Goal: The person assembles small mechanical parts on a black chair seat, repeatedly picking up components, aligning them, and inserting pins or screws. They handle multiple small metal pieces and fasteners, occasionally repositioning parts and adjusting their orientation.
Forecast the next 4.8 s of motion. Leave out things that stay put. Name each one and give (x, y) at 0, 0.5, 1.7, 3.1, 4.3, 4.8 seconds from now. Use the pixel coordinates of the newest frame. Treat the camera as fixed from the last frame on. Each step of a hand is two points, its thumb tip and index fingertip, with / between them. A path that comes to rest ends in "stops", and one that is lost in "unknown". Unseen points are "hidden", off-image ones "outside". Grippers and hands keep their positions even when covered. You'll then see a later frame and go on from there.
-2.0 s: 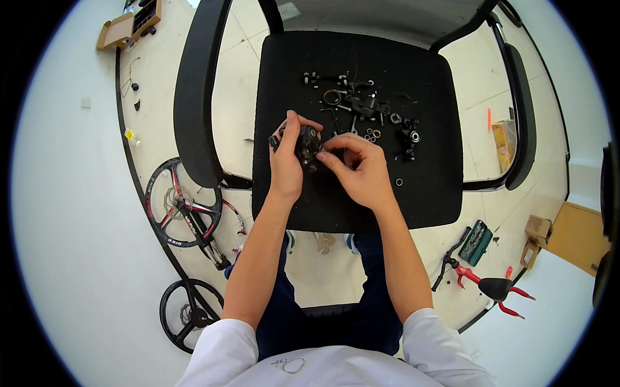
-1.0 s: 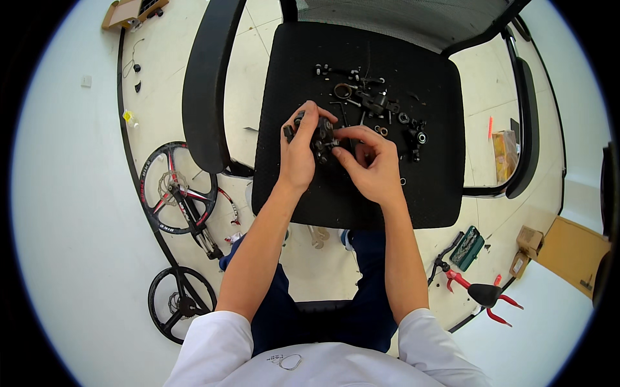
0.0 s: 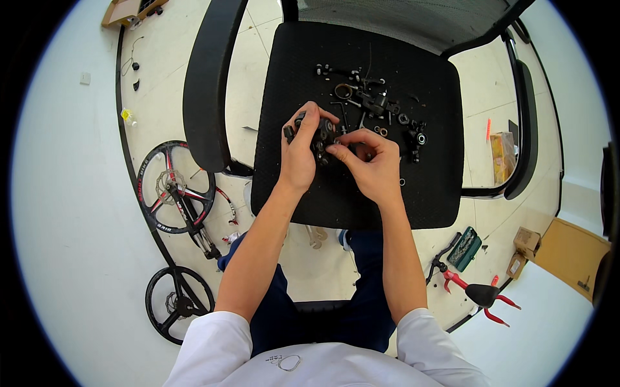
black brake caliper body: (321, 135) (316, 136) (339, 126) (358, 123) (331, 114) hidden
long black hex key: hidden hidden hidden hidden (422, 146) (383, 132)
left hand: (310, 102)/(334, 125) (299, 100)/(330, 121) (324, 106)/(343, 112) (350, 146)/(346, 133) (334, 137)/(338, 125) (334, 128)/(336, 117)
right hand: (332, 152)/(337, 143) (349, 142)/(347, 133) (353, 132)/(356, 127) (370, 131)/(370, 118) (408, 129)/(391, 112) (369, 125)/(360, 125)

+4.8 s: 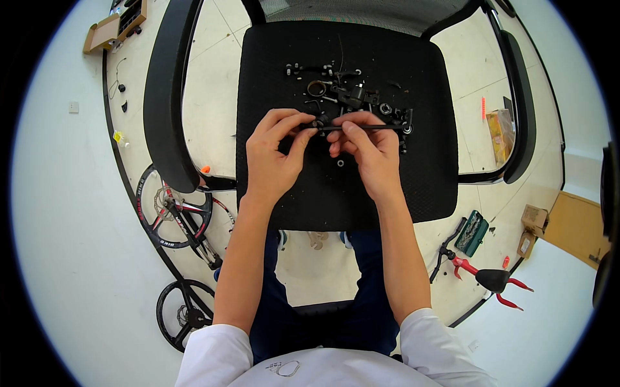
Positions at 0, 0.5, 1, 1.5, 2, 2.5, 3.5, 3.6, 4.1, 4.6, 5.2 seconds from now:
black brake caliper body: hidden hidden hidden hidden hidden hidden (317, 124) (316, 124) (322, 125) (325, 124) (331, 127)
left hand: (310, 129)/(310, 117) (314, 136)/(315, 123) (318, 134)/(320, 123) (319, 137)/(321, 127) (316, 140)/(317, 127) (317, 139)/(319, 128) (308, 122)/(302, 104) (312, 125)/(304, 103) (317, 135)/(309, 107) (319, 140)/(314, 110) (326, 143)/(318, 113)
right hand: (346, 121)/(337, 123) (341, 125)/(337, 125) (338, 123)/(340, 131) (346, 122)/(343, 132) (347, 119)/(346, 128) (344, 120)/(343, 129) (331, 135)/(330, 121) (331, 136)/(329, 122) (332, 133)/(331, 122) (334, 131)/(336, 117) (337, 131)/(339, 119)

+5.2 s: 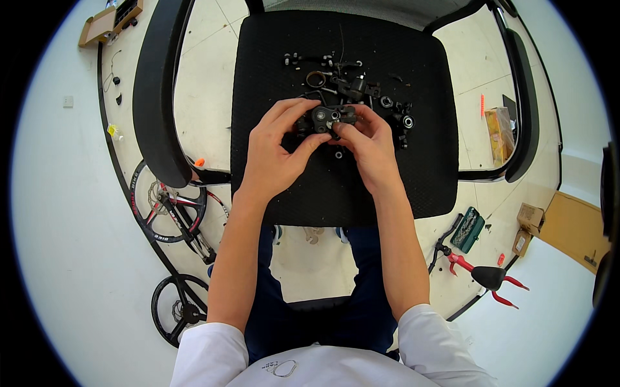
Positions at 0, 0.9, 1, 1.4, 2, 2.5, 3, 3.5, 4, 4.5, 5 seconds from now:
black brake caliper body: (330, 119) (334, 121) (334, 121) (325, 123) (302, 123) (305, 125) (303, 115) stops
left hand: (325, 136)/(317, 105) (331, 143)/(322, 118) (328, 140)/(321, 115) (300, 114)/(301, 98) (280, 112)/(281, 103) (283, 124)/(287, 116) (272, 112)/(273, 106) (340, 138)/(343, 128) (352, 149)/(355, 138) (360, 131)/(358, 119) (329, 115)/(328, 112)
right hand: (336, 124)/(338, 112) (343, 117)/(357, 105) (343, 117)/(357, 107) (331, 130)/(346, 109) (361, 118)/(369, 100) (356, 126)/(356, 119) (346, 142)/(354, 128) (375, 131)/(375, 121) (372, 141)/(372, 134) (383, 113)/(371, 125) (361, 98)/(373, 91)

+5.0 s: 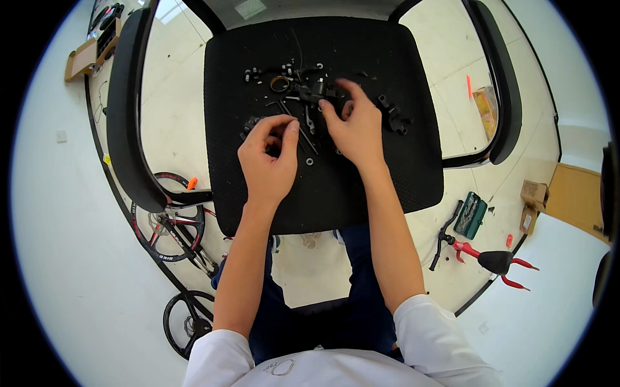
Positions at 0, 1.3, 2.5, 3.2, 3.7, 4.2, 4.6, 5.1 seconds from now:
bunch of silver bolts and washers: hidden hidden (337, 110) (348, 113) (362, 137) (372, 157) (371, 153) (363, 132)
small thick silver washer: (309, 162) (309, 162) (309, 162) (309, 162) hidden hidden hidden (316, 144)
left hand: (293, 124)/(293, 121) (281, 111)/(280, 107) (305, 94)/(301, 86) (319, 76)/(315, 71) (308, 166)/(307, 159) (330, 158)/(325, 149) (328, 158)/(324, 153) (317, 146)/(321, 145)
right hand: (326, 101)/(339, 92) (317, 108)/(315, 103) (348, 88)/(328, 88) (368, 89)/(353, 97) (354, 132)/(367, 145) (358, 167)/(366, 162) (360, 153)/(364, 151) (370, 126)/(352, 123)

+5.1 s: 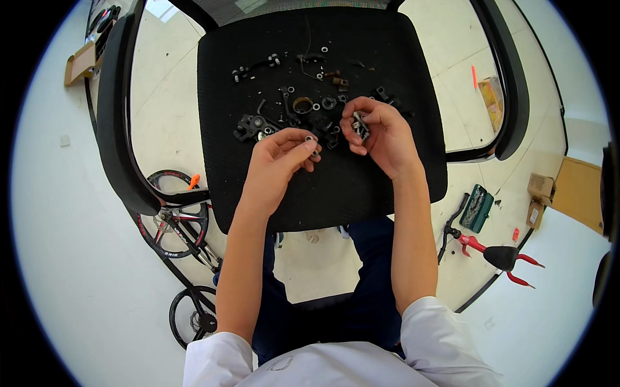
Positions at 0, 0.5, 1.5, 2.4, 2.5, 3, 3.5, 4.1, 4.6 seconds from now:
black brake lever with ring clamp: (318, 122) (318, 122) (318, 122) (318, 122) (318, 122) (318, 122) (307, 134) stops
bunch of silver bolts and washers: (359, 126) (354, 125) (388, 110) (360, 107) (357, 107) (340, 106) (336, 116) (360, 103) (354, 125)
left hand: (311, 142)/(316, 140) (287, 126)/(296, 141) (288, 131)/(300, 133) (289, 130)/(284, 125) (289, 131)/(284, 128) (287, 127)/(283, 128) (302, 135)/(289, 123) (287, 135)/(284, 124) (287, 128)/(285, 128)
right hand: (366, 119)/(348, 116) (344, 109)/(337, 109) (373, 105)/(379, 104) (363, 105)/(370, 99) (351, 106)/(347, 102) (322, 106)/(326, 103) (317, 118)/(322, 115) (365, 83)/(357, 93) (336, 131)/(336, 127)

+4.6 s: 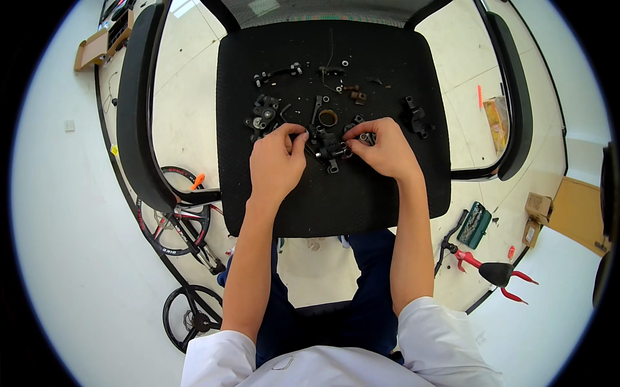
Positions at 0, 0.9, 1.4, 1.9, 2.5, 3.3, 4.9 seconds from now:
black brake lever with ring clamp: (327, 143) hidden hidden (330, 144) (316, 151) (303, 160) (306, 159)
bunch of silver bolts and washers: (366, 138) hidden hidden (369, 102) (392, 105) (374, 83) (359, 65)
left hand: (302, 137)/(299, 136) (318, 159)/(322, 147) (304, 132)/(304, 121) (315, 138)/(313, 123) (308, 139)/(304, 132) (309, 152)/(304, 149) (311, 149)/(305, 146)
right hand: (348, 143)/(348, 139) (314, 132)/(297, 139) (340, 109)/(346, 146) (341, 98)/(345, 96) (390, 84)/(391, 94) (353, 92)/(355, 86) (366, 63)/(365, 49)

